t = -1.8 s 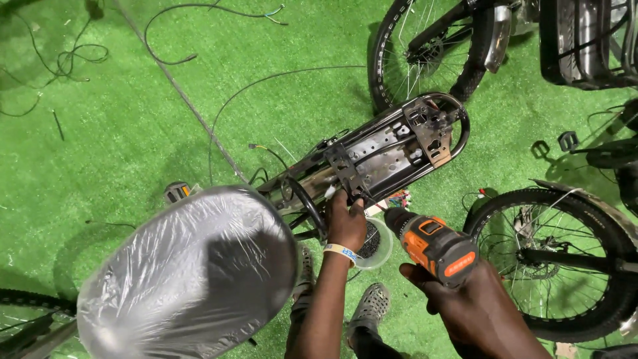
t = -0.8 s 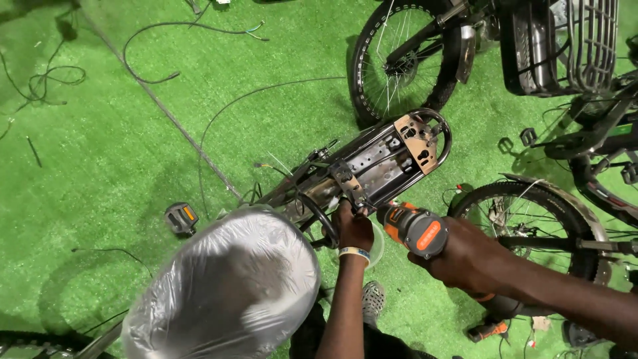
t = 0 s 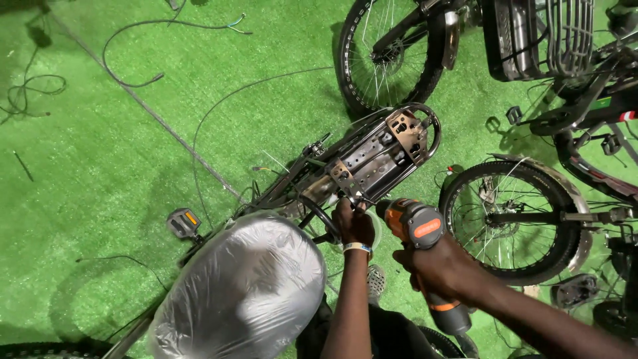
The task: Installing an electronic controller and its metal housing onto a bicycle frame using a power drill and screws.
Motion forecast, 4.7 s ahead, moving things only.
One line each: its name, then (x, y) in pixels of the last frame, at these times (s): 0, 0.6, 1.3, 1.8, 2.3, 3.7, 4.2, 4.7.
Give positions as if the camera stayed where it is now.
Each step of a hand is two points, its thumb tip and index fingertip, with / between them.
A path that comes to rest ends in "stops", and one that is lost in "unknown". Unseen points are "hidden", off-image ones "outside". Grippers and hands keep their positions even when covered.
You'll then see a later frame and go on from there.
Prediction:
orange and black cordless drill: (415, 224) (412, 224) (424, 233) (448, 240) (432, 238) (409, 203) (414, 229) (418, 222)
left hand: (360, 208)/(358, 206) (355, 206)/(352, 211) (347, 209)/(351, 207) (371, 217)/(340, 201) (374, 208)/(384, 210) (369, 198)/(370, 192) (376, 212)/(376, 195) (379, 211)/(384, 196)
right hand: (396, 256)/(404, 251) (366, 242)/(369, 250) (388, 254)/(390, 249) (405, 261)/(417, 269) (419, 267)/(420, 246) (441, 200)/(432, 187) (445, 243)/(435, 234) (412, 254)/(406, 232)

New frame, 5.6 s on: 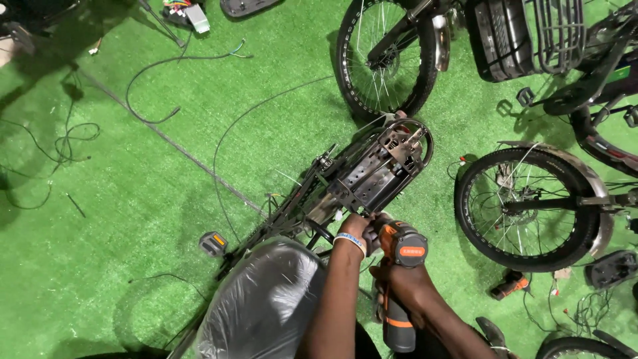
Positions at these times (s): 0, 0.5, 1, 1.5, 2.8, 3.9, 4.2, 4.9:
orange and black cordless drill: (401, 244) (424, 288) (470, 305) (429, 256) (401, 238) outside outside outside
clear plastic tub of screws: hidden (378, 230) (378, 230) (378, 230) (381, 230) (429, 325) outside outside
left hand: (374, 219)/(378, 216) (380, 233)/(388, 228) (364, 212)/(355, 215) (416, 249)/(411, 242) (358, 234)/(355, 227) (384, 331)/(386, 337) outside/(359, 357) outside
right hand: (373, 270)/(382, 273) (401, 308)/(398, 271) (443, 327)/(443, 323) (412, 268)/(412, 266) (394, 244)/(397, 242) outside/(470, 335) outside outside

